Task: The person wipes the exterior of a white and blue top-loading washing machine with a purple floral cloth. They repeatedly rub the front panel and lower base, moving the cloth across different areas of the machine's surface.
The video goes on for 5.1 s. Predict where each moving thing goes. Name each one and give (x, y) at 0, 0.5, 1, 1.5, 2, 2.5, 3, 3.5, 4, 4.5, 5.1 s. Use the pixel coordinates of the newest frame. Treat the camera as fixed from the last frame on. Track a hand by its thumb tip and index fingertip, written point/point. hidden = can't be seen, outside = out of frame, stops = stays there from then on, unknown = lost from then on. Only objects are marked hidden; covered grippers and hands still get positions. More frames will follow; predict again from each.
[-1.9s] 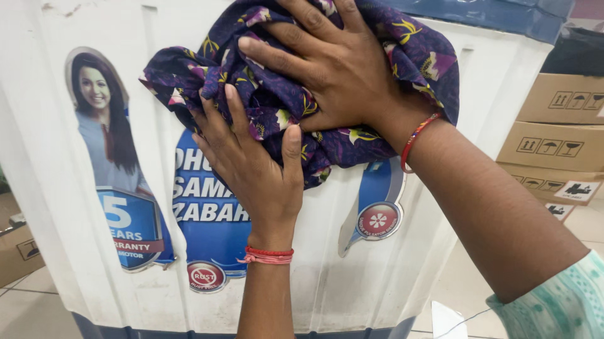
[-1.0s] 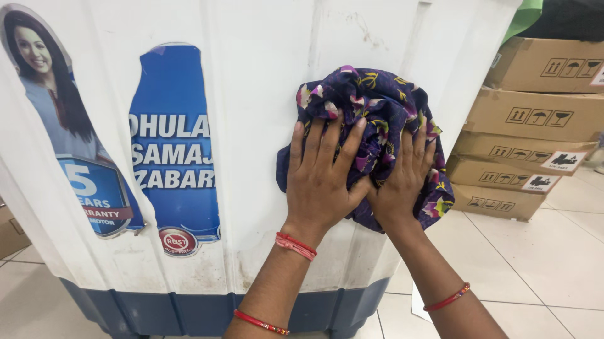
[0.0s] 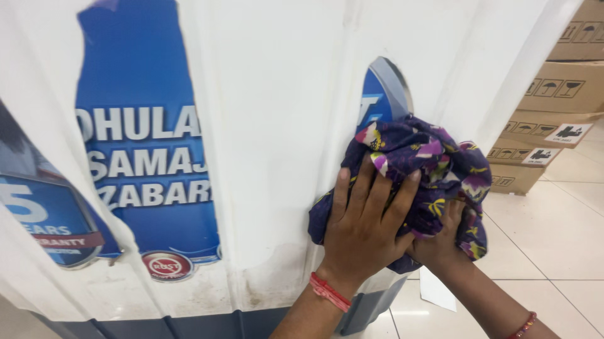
purple floral cloth: (411, 188) (410, 184) (440, 165) (466, 137) (499, 28) outside outside outside (476, 63) (496, 108) (467, 45)
left hand: (420, 217)/(419, 172) (426, 220)/(420, 175) (451, 189)/(448, 145) (475, 160)/(498, 103) (472, 79)/(410, 19) (461, 47)/outside (524, 64)/(495, 10) (479, 101)/(472, 23) (451, 119)/(440, 47) (472, 106)/(465, 41) (442, 87)/outside
right hand: (392, 218)/(414, 182) (393, 226)/(411, 190) (420, 191)/(482, 163) (450, 166)/(511, 144) (440, 58)/outside outside outside outside (429, 48)/outside (548, 113)/outside (463, 1)/outside

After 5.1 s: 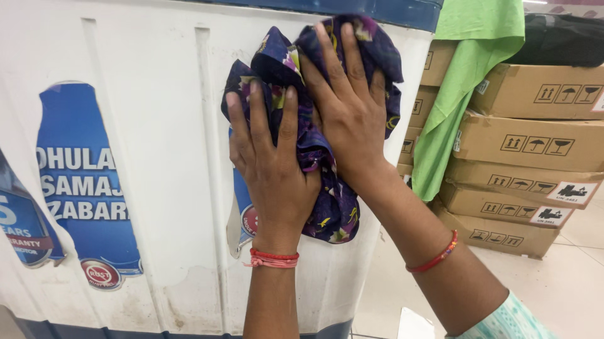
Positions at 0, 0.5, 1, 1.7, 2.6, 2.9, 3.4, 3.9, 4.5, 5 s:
purple floral cloth: (313, 122) (315, 183) (329, 208) (358, 114) (338, 188) (338, 194) (344, 238) (338, 246) (332, 236) (330, 291)
left hand: (310, 153)/(289, 86) (311, 212)/(288, 166) (316, 214)/(311, 182) (366, 112)/(335, 54) (334, 196)/(318, 162) (337, 206)/(318, 172) (350, 275)/(339, 236) (339, 267)/(332, 234) (331, 259)/(319, 227) (332, 324)/(326, 295)
right hand: (311, 93)/(300, 52) (305, 163)/(298, 132) (326, 206)/(328, 172) (359, 79)/(384, 40) (338, 178)/(358, 147) (339, 190)/(359, 158) (348, 243)/(354, 209) (334, 241)/(337, 209) (328, 237)/(330, 211) (321, 315)/(326, 276)

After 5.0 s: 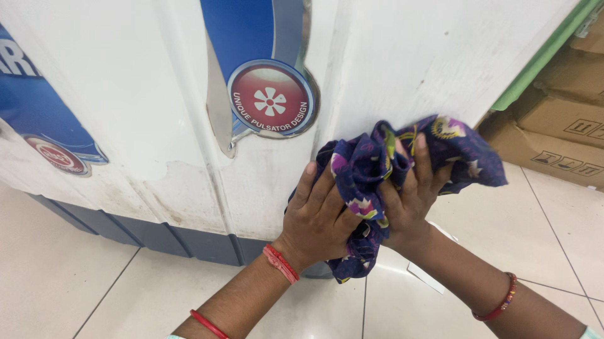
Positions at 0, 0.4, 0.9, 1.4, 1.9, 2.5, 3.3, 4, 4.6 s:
purple floral cloth: (377, 184) (349, 211) (380, 132) (366, 235) (353, 261) (379, 179) (364, 279) (355, 269) (361, 261)
left hand: (372, 220)/(374, 188) (336, 231)/(346, 206) (368, 176)/(365, 136) (353, 258)/(360, 240) (326, 275)/(333, 260) (352, 207)/(361, 184) (346, 298)/(343, 271) (348, 287)/(330, 265) (358, 263)/(337, 238)
right hand: (359, 208)/(376, 163) (343, 221)/(343, 190) (361, 139)/(366, 105) (347, 265)/(352, 247) (326, 268)/(314, 271) (354, 184)/(379, 169) (341, 287)/(331, 277) (341, 271)/(316, 263) (336, 266)/(322, 255)

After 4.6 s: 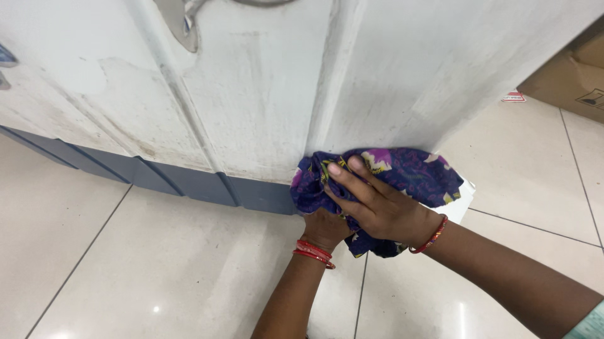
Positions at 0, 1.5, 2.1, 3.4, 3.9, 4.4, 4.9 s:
purple floral cloth: (373, 193) (371, 196) (447, 131) (336, 237) (327, 234) (343, 227) (338, 241)
left hand: (367, 195)/(347, 166) (368, 202)/(346, 178) (444, 131)/(475, 94) (348, 238)/(366, 228) (336, 246)/(292, 234) (359, 221)/(326, 211) (343, 231)/(314, 218)
right hand: (344, 197)/(328, 183) (355, 205)/(337, 193) (486, 108)/(558, 45) (369, 224)/(354, 224) (363, 197)/(353, 198) (380, 193)/(367, 195) (364, 204)/(357, 203)

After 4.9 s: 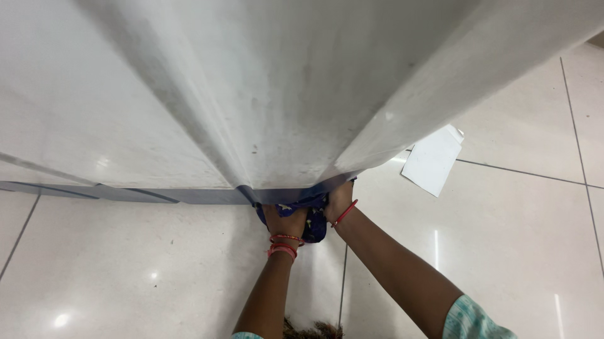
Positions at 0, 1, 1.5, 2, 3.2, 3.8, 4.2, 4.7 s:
purple floral cloth: (304, 209) (307, 203) (304, 211) (309, 219) (311, 206) (310, 223) (308, 224) (324, 206)
left hand: (308, 199)/(276, 187) (301, 195)/(294, 192) (307, 201)/(304, 196) (302, 205)/(290, 193) (284, 196)/(298, 186) (281, 195)/(277, 192) (297, 215)/(287, 201) (298, 212)/(282, 210)
right hand: (329, 167)/(323, 166) (332, 178)/(333, 160) (302, 198)/(320, 175) (313, 199)/(321, 184) (322, 218)/(334, 180) (309, 196)/(320, 181) (313, 223)/(324, 211) (349, 188)/(351, 168)

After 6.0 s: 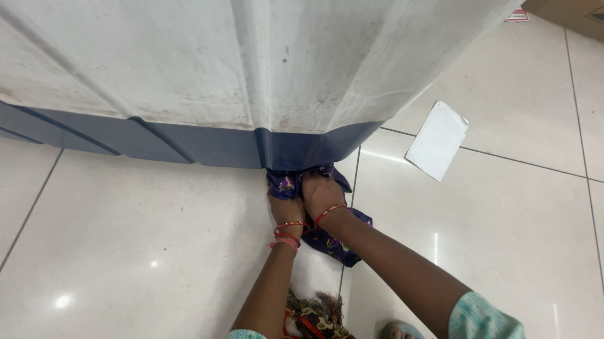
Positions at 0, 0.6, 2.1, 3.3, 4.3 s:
purple floral cloth: (311, 202) (282, 198) (394, 122) hidden (304, 141)
left hand: (295, 183)/(277, 176) (272, 201)/(270, 199) (395, 133)/(453, 87) unknown
right hand: (308, 191)/(310, 187) (274, 211)/(265, 201) (356, 123)/(399, 67) unknown

